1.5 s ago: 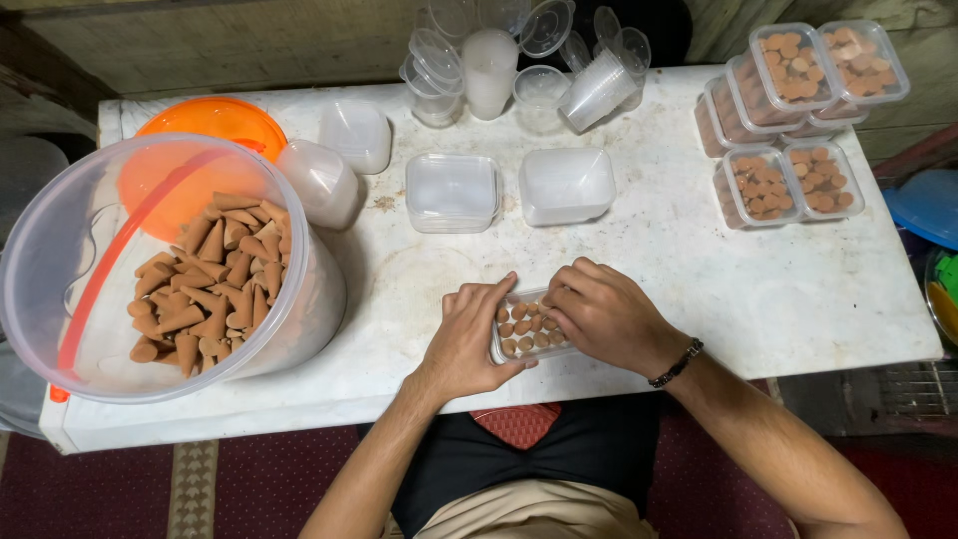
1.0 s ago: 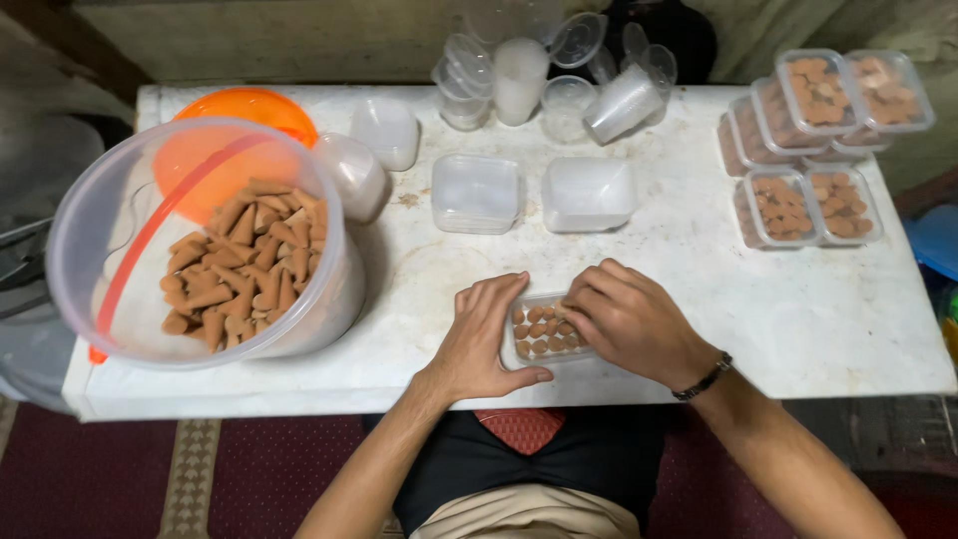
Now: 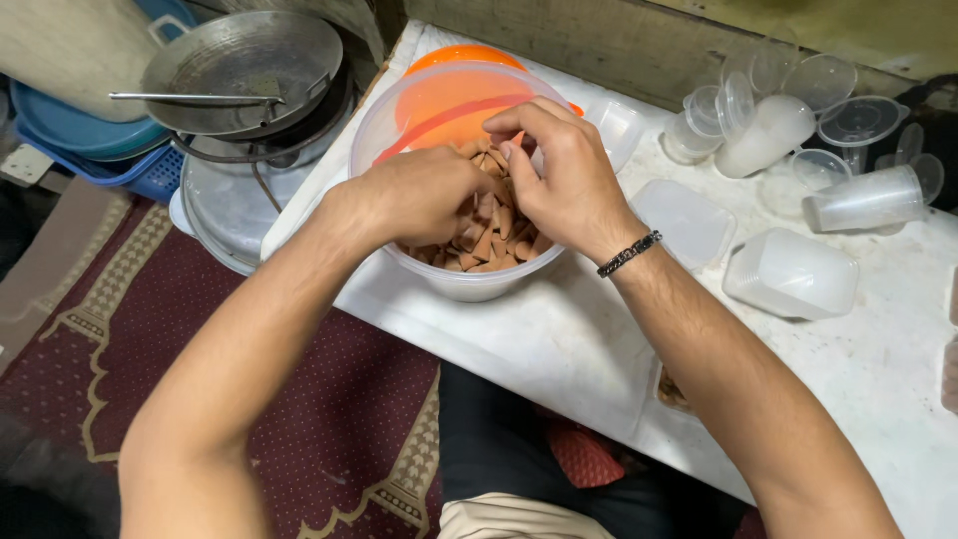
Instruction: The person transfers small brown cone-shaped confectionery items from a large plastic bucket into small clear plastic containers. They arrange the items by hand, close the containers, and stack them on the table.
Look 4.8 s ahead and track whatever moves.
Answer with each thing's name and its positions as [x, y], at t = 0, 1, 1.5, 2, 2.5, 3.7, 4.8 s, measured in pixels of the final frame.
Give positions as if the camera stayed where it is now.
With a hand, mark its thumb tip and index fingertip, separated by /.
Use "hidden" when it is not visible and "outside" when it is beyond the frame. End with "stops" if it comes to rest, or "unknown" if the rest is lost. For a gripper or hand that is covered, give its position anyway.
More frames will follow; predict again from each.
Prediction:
small brown cone: hidden hidden [489, 163] [497, 152] [506, 144] [511, 123] [738, 392]
left hand: [456, 220]/[475, 225] [475, 219]/[476, 217] [474, 166]/[462, 162] [468, 177]/[465, 142] [477, 256]/[469, 230] [442, 221]/[449, 218] [723, 377]/[732, 365]
right hand: [514, 144]/[491, 133] [515, 159]/[494, 144] [502, 179]/[490, 161] [497, 167]/[509, 146] [510, 161]/[522, 130] [511, 145]/[530, 109] [734, 405]/[753, 392]

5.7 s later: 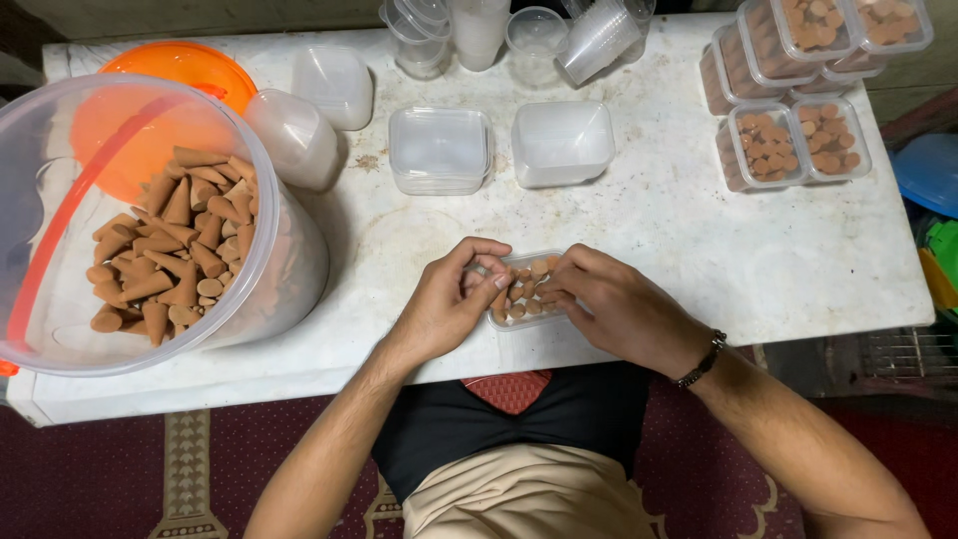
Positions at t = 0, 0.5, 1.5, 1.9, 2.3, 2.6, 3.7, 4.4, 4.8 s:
small brown cone: [498, 296] [504, 291] [557, 295] [570, 288] [552, 303] hidden hidden hidden hidden
left hand: [503, 280]/[510, 254] [505, 278]/[515, 257] [544, 281]/[548, 267] [536, 298]/[536, 283] [538, 312]/[534, 311] [539, 312]/[535, 314] [528, 308]/[532, 293] [179, 257]/[193, 258] [279, 253]/[246, 268]
right hand: [562, 301]/[552, 303] [552, 300]/[554, 302] [561, 314]/[565, 291] [584, 298]/[571, 285] [565, 316]/[561, 316] [557, 316]/[558, 319] [585, 291]/[575, 293] [161, 151]/[97, 124] [146, 138]/[77, 105]

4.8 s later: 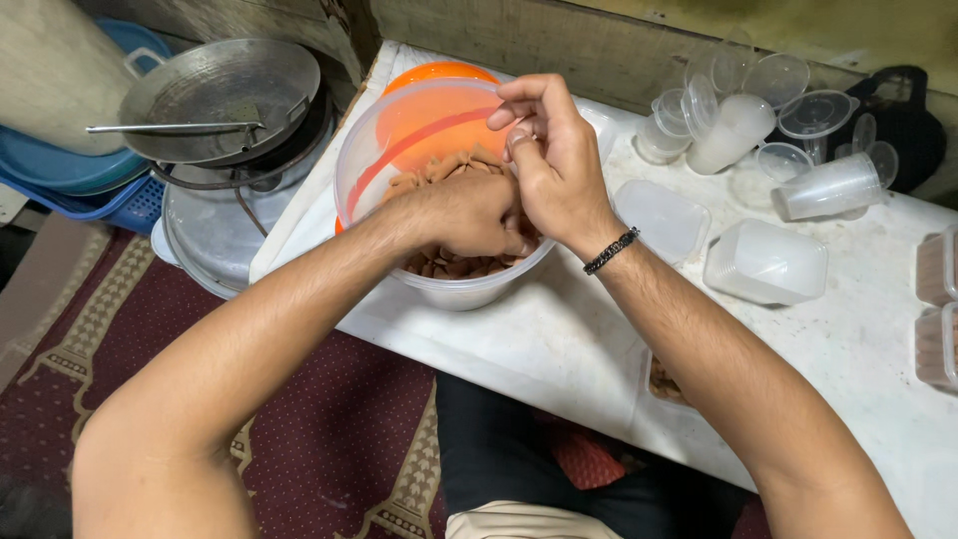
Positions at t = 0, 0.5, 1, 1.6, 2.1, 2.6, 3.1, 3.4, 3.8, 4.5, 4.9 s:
small brown cone: hidden hidden hidden hidden hidden [508, 146] [786, 316] [767, 373] [750, 370] [744, 375] [699, 375]
small brown cone: hidden hidden hidden hidden hidden hidden [719, 341] [699, 367] [697, 371] hidden hidden
left hand: [526, 247]/[498, 247] [522, 255]/[510, 243] [442, 190]/[446, 189] [411, 180]/[419, 176] [410, 179]/[415, 176] [423, 166]/[418, 150] [713, 346]/[719, 339] [697, 358]/[698, 352] [695, 364]/[694, 360] [685, 370]/[682, 371] [682, 366]/[675, 368]
right hand: [525, 133]/[505, 97] [521, 144]/[503, 99] [488, 175]/[470, 164] [490, 153]/[491, 120] [490, 160]/[489, 126] [524, 149]/[535, 121] [810, 327]/[831, 319] [778, 381]/[797, 374] [764, 379]/[780, 371] [751, 386]/[762, 377] [707, 393]/[709, 389]

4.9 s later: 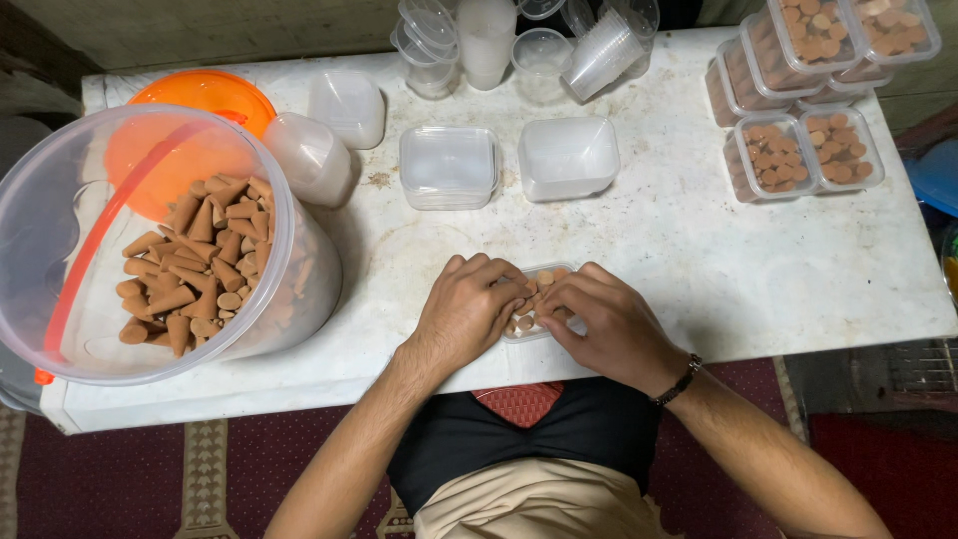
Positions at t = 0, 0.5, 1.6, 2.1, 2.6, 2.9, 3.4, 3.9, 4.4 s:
left hand: [521, 298]/[517, 302] [521, 300]/[517, 305] [523, 303]/[521, 304] [528, 309]/[521, 301] [527, 308]/[523, 296] [528, 310]/[522, 300] [527, 309]/[521, 299] [216, 271]/[194, 255] [174, 284]/[176, 268]
right hand: [545, 316]/[542, 313] [540, 316]/[539, 317] [563, 319]/[545, 321] [565, 321]/[540, 317] [568, 319]/[546, 319] [571, 316]/[549, 316] [580, 307]/[554, 305] [350, 251]/[297, 265] [194, 222]/[145, 221]

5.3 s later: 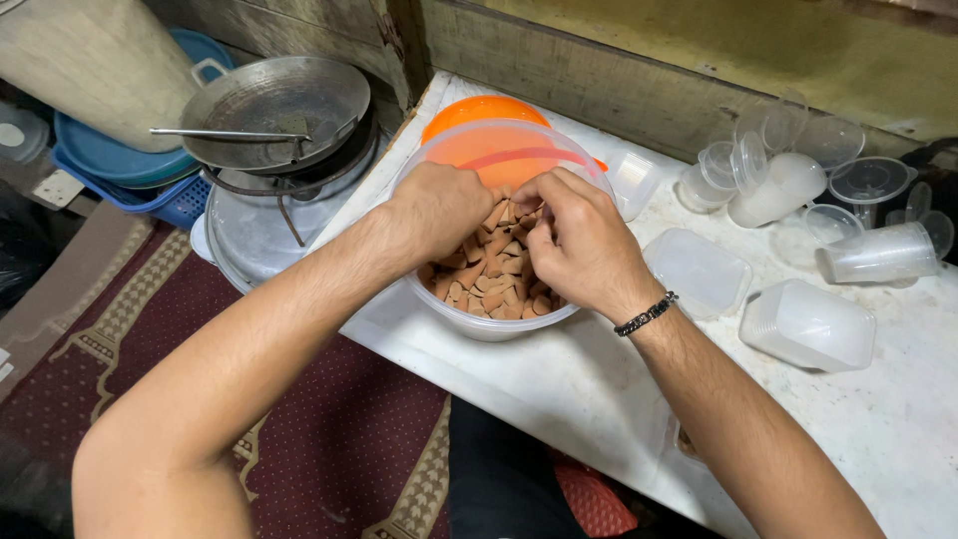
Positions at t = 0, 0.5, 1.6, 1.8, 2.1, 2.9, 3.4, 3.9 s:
left hand: [451, 217]/[461, 222] [608, 310]/[607, 308] [700, 419]/[716, 409] [695, 421]/[710, 410] [703, 425]/[714, 415] [696, 437]/[715, 421] [695, 439]/[716, 422] [702, 432]/[717, 419]
right hand: [548, 223]/[520, 208] [714, 335]/[708, 316] [737, 469]/[734, 466] [724, 465]/[726, 464] [718, 463]/[720, 463] [722, 461]/[715, 466] [729, 464]/[715, 465] [780, 469]/[765, 470]

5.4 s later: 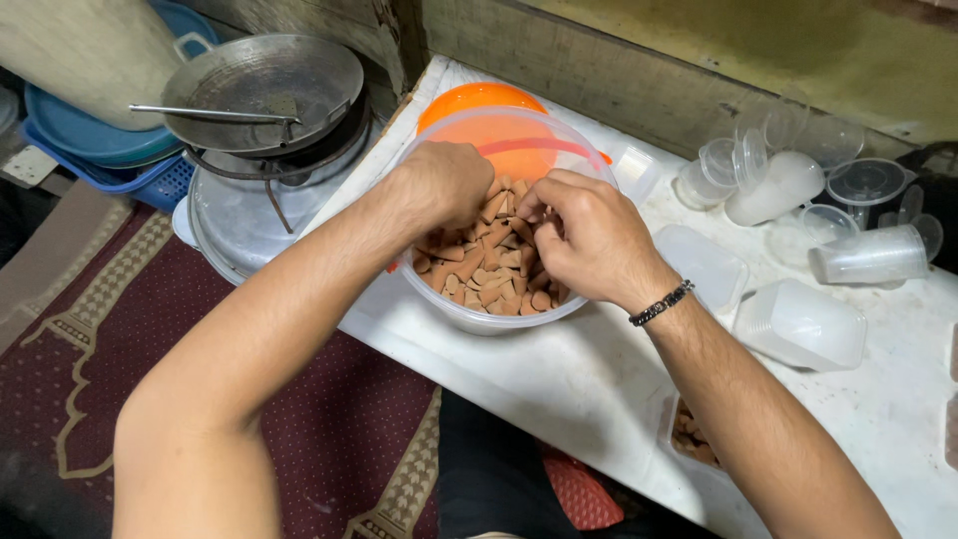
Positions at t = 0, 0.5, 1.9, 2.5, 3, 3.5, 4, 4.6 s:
small brown cone: hidden hidden [520, 202] [525, 188] [539, 181] [544, 172] [766, 340] [779, 439]
small brown cone: hidden hidden hidden hidden hidden hidden [674, 316] [746, 422]
left hand: [465, 214]/[463, 208] [475, 208]/[476, 212] [501, 209]/[486, 208] [480, 208]/[465, 200] [496, 226]/[480, 203] [491, 201]/[470, 188] [645, 321]/[612, 298] [722, 417]/[720, 404]
right hand: [552, 225]/[533, 222] [553, 231]/[531, 226] [537, 204]/[532, 161] [547, 206]/[541, 173] [558, 197]/[559, 153] [561, 191]/[569, 152] [775, 362]/[827, 335] [783, 456]/[807, 437]

